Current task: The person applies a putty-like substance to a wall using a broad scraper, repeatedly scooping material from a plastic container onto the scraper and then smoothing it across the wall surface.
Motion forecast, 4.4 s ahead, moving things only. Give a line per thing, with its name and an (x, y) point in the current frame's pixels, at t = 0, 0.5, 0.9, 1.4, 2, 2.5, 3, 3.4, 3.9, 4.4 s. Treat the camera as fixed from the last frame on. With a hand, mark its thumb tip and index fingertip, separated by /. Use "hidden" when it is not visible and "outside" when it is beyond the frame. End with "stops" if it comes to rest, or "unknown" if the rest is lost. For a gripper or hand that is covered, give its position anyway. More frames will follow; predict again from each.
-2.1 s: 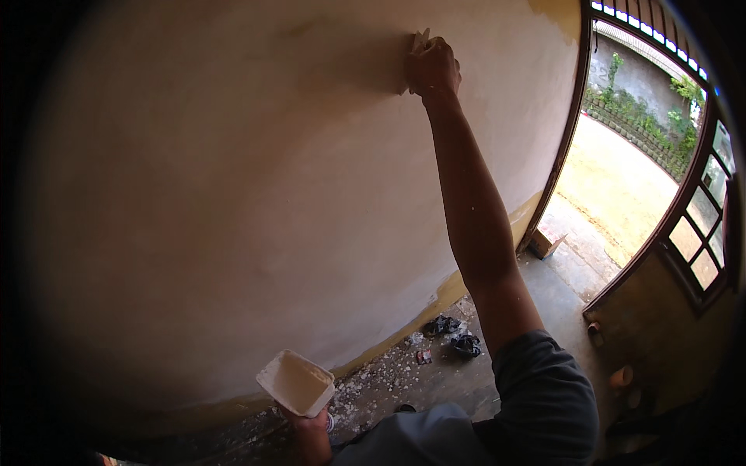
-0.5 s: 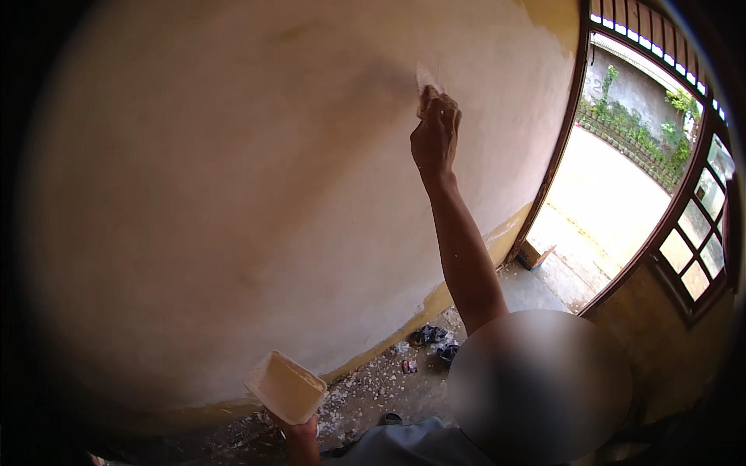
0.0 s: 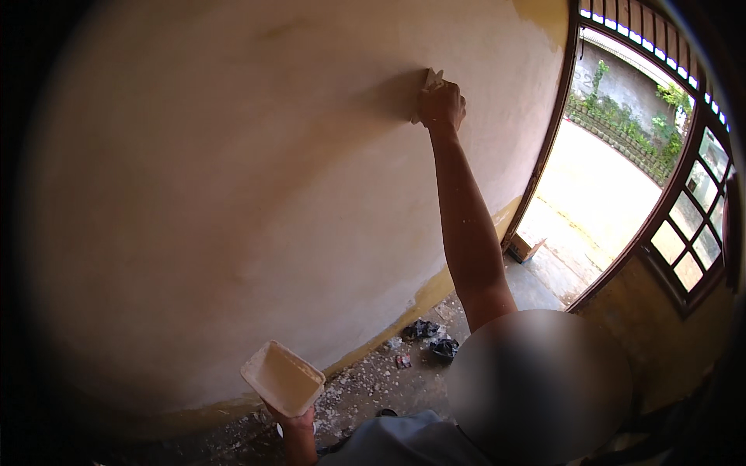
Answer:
broad putty scraper: (427, 91) (372, 137) (402, 136) (313, 136) (243, 61) (183, 0) (241, 50) (224, 66) (204, 86) (268, 1)
rectangular plastic putty container: (283, 379) (287, 378) (285, 381) (287, 382) (284, 382) (285, 382) (281, 383) (264, 388) (250, 390) (248, 392)
left hand: (261, 388)/(271, 369) (290, 394)/(277, 372) (286, 391)/(276, 372) (268, 394)/(276, 378) (258, 387)/(268, 369) (260, 385)/(269, 368) (253, 386)/(262, 368) (238, 389)/(248, 373) (226, 388)/(236, 375) (223, 389)/(234, 376)
right hand: (431, 94)/(431, 95) (379, 156)/(371, 134) (406, 151)/(408, 144) (322, 155)/(317, 141) unknown

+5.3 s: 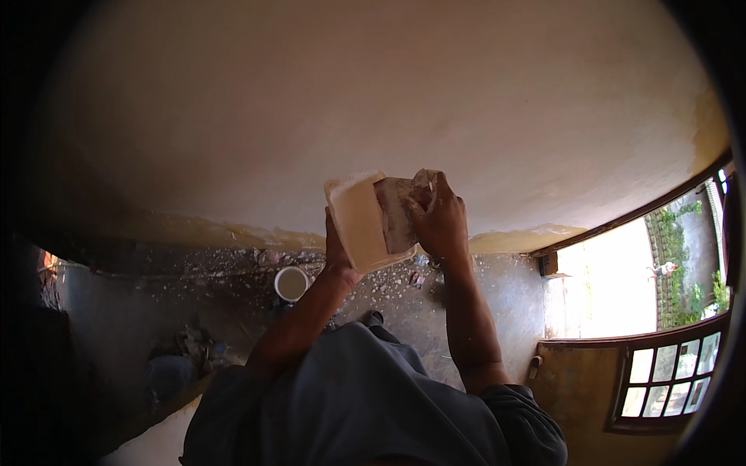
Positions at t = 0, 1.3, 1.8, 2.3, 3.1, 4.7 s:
broad putty scraper: (400, 210) (393, 210) (385, 217) (383, 218) (380, 219) hidden
rectangular plastic putty container: (366, 221) (371, 228) (374, 231) (370, 230) (374, 233) (299, 216)
left hand: (337, 198)/(370, 188) (338, 210)/(374, 201) (339, 213)/(375, 205) (337, 212)/(373, 204) (338, 219)/(376, 203) (269, 215)/(288, 197)
right hand: (409, 200)/(425, 183) (401, 211)/(407, 192) (386, 215)/(396, 197) (385, 215)/(396, 199) (390, 209)/(392, 198) unknown

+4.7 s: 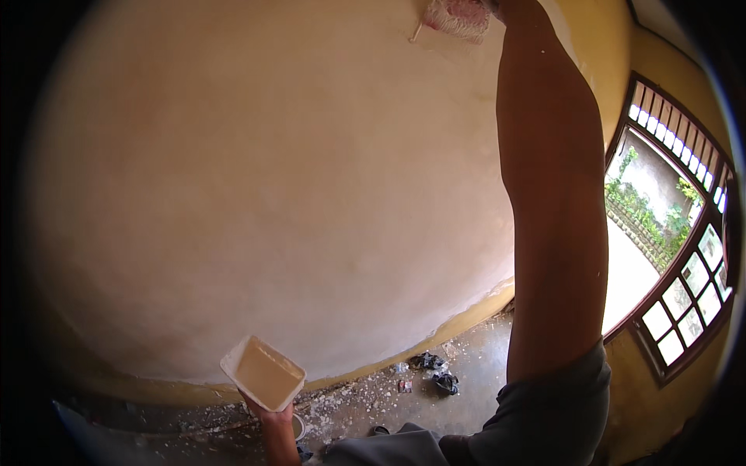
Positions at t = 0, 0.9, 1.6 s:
rectangular plastic putty container: (263, 373) (273, 381) (262, 389)
left hand: (238, 377)/(250, 360) (246, 382)/(259, 363) (239, 396)/(250, 376)
right hand: outside (459, 35)/(459, 33) outside

